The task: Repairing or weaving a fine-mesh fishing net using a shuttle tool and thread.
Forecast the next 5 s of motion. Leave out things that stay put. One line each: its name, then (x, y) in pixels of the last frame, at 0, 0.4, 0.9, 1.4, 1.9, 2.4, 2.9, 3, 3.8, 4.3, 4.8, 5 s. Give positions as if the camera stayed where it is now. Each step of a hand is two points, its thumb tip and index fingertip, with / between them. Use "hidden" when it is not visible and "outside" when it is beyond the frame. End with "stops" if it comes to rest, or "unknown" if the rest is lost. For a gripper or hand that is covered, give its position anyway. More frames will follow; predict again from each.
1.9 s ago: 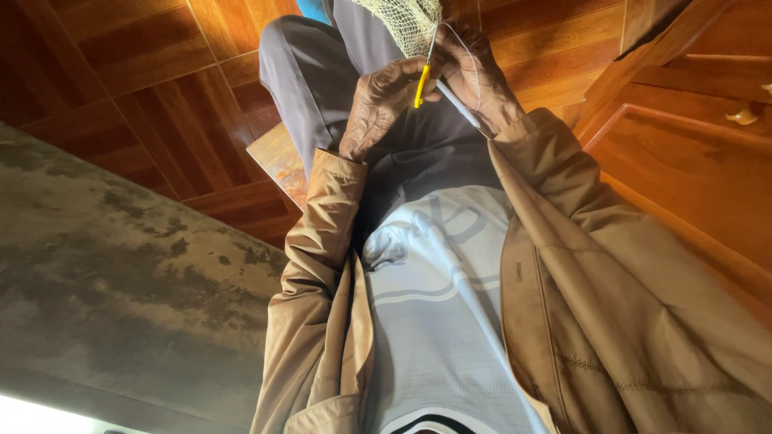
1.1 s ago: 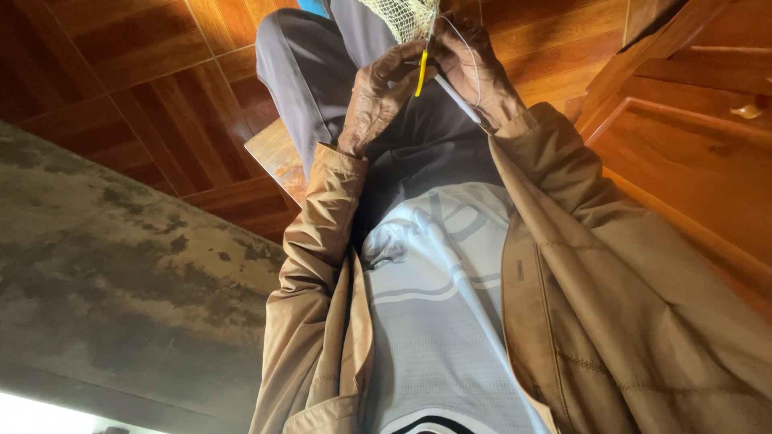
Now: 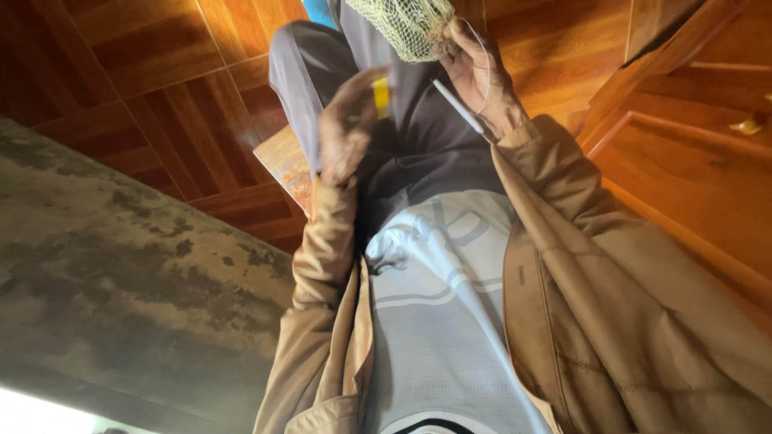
yellow-handled scissors: (381, 90) (278, 160) (292, 156) stops
pale fine-mesh fishing net: (410, 25) (405, 8) outside outside outside outside outside outside outside (375, 43) (377, 51) (381, 53)
slim white netting shuttle: (458, 107) (458, 107) (458, 107) (458, 107) (458, 107) (476, 123) (434, 91) (376, 73) (335, 104) (313, 121) (318, 118) (320, 119)
left hand: (360, 128)/(375, 74) (288, 166)/(277, 155) (299, 160)/(285, 148) (345, 129)/(297, 109) (347, 128)/(300, 106) (465, 134)/(483, 111) (412, 109)/(420, 99) (359, 93)/(365, 95) (370, 42)/(387, 44) (325, 109)/(334, 127) (334, 111)/(334, 114) (333, 112)/(337, 130)
right hand: (456, 28)/(453, 21) (460, 14)/(453, 8) (452, 4)/(448, 1) (452, 3)/outside (454, 3)/outside outside (454, 4)/outside (452, 8)/(457, 3) (513, 27)/(494, 23) (475, 34)/(472, 26) (482, 27)/(468, 19) (486, 26)/(476, 13)

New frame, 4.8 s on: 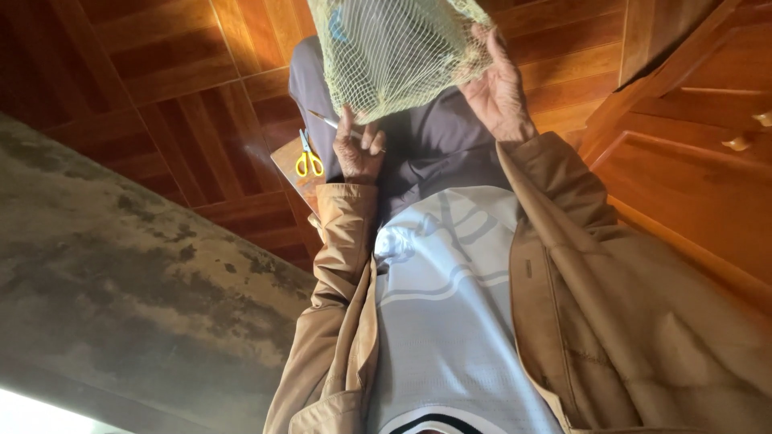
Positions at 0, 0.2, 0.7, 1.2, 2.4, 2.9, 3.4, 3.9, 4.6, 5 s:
pale fine-mesh fishing net: (392, 57) (396, 59) (389, 51) (368, 24) (387, 40) (384, 46) (382, 45) (358, 10) outside outside
slim white netting shuttle: (328, 122) (331, 123) (337, 121) (371, 100) (294, 127) (293, 124) (291, 121) (319, 123) (343, 103) (289, 102)
left hand: (347, 114)/(346, 117) (346, 114)/(349, 132) (357, 112)/(358, 125) (405, 95)/(408, 82) (308, 113)/(306, 101) (303, 109)/(307, 107) (302, 107)/(306, 108) (342, 109)/(342, 114) (363, 90)/(367, 93) (292, 82)/(307, 89)
right hand: (494, 36)/(481, 29) (498, 35)/(487, 24) (484, 38)/(456, 31) (416, 69)/(398, 86) (485, 46)/(486, 36) (487, 49)/(484, 38) (486, 41)/(480, 35) (468, 40)/(451, 37) (463, 68)/(455, 63) (544, 50)/(532, 45)

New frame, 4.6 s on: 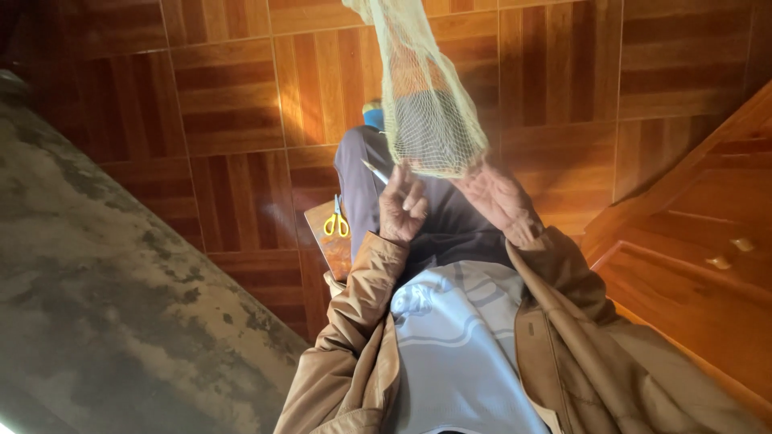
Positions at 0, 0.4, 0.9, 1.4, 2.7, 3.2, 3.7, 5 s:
pale fine-mesh fishing net: (423, 94) (422, 94) (396, 108) (394, 111) (388, 100) (401, 106) (437, 118) (411, 141)
slim white netting shuttle: (380, 175) (336, 168) (319, 211) (316, 208) (371, 202) (376, 189) (317, 182) (316, 206)
left hand: (402, 166)/(405, 168) (345, 152)/(356, 159) (331, 191)/(336, 193) (331, 188)/(333, 185) (395, 193)/(391, 201) (392, 173)/(394, 192) (324, 171)/(338, 180) (326, 191)/(330, 203)
right hand: (485, 160)/(479, 156) (548, 157)/(540, 152) (504, 146)/(497, 150) (499, 143)/(491, 150) (447, 170)/(443, 172) (441, 159)/(440, 157) (570, 152)/(552, 142) (515, 148)/(508, 143)

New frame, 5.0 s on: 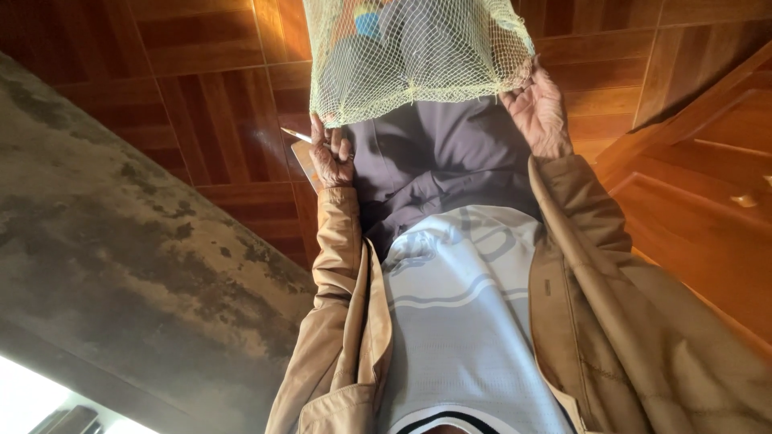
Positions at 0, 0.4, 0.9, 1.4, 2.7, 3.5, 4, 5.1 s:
pale fine-mesh fishing net: (413, 54) (411, 54) (411, 53) (375, 62) outside outside (530, 16) (413, 4)
slim white netting shuttle: (303, 137) (302, 134) (302, 134) (334, 131) (303, 112) (302, 113) (309, 113) (388, 98)
left hand: (313, 119)/(318, 134) (317, 119)/(317, 118) (322, 122)/(316, 108) (359, 116)/(361, 138) (310, 93)/(325, 110) (314, 94)/(325, 109) (322, 99)/(332, 95) (427, 87)/(417, 95)
right hand: (538, 63)/(531, 57) (531, 56)/(521, 53) (528, 52)/(518, 50) (453, 84)/(441, 89) (758, 69)/(757, 22) outside outside (506, 67)/(498, 69)

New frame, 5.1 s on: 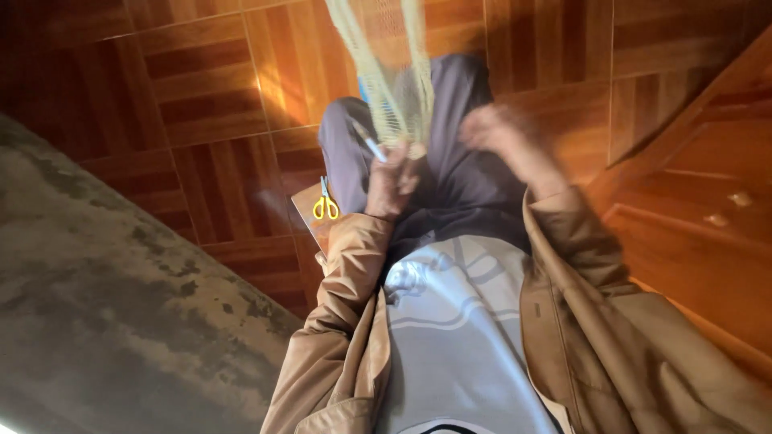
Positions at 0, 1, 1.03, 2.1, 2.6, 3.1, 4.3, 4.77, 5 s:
pale fine-mesh fishing net: (390, 72) (425, 82) (429, 85) (415, 96) (389, 115) (369, 125) (394, 99) (437, 98) (439, 105)
slim white netting shuttle: (374, 148) (293, 147) (291, 149) (278, 172) (265, 188) (245, 209) (357, 137) (332, 129) (327, 133)
left hand: (407, 137)/(400, 144) (305, 135)/(313, 136) (302, 137)/(309, 140) (289, 158)/(298, 156) (277, 170)/(284, 177) (255, 189)/(263, 185) (363, 134)/(370, 141) (346, 136)/(344, 128) (338, 135)/(330, 123)
right hand: (475, 117)/(469, 119) (592, 102)/(579, 87) (596, 104)/(586, 90) (611, 104)/(598, 94) (528, 129)/(517, 113) (503, 122)/(498, 119) (456, 140)/(458, 141) (570, 138)/(565, 131) (582, 135)/(574, 121)

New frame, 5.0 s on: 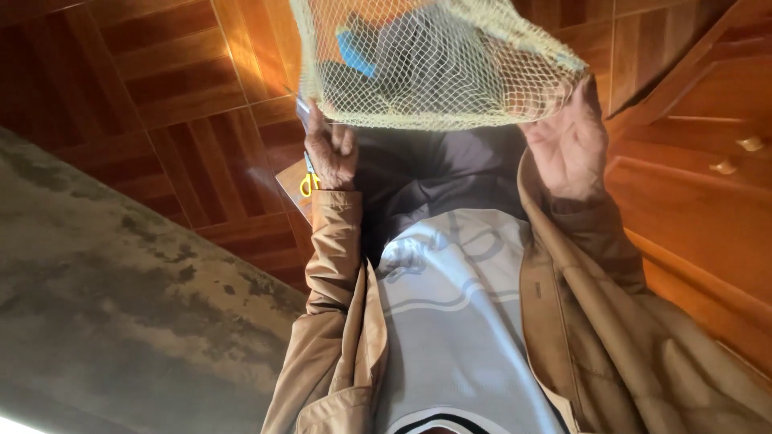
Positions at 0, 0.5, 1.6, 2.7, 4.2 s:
pale fine-mesh fishing net: (422, 66) (438, 66) (405, 58) (386, 33) (433, 55)
slim white netting shuttle: (303, 106) (261, 119) (283, 139) (293, 140) (302, 105)
left hand: (315, 108)/(305, 95) (278, 124)/(268, 109) (291, 131)/(301, 126) (307, 132)/(319, 146) (321, 99)/(321, 91)
right hand: (583, 92)/(575, 76) (669, 85)/(662, 49) (557, 56)/(555, 47) (543, 52)/(521, 43) (641, 85)/(625, 36)

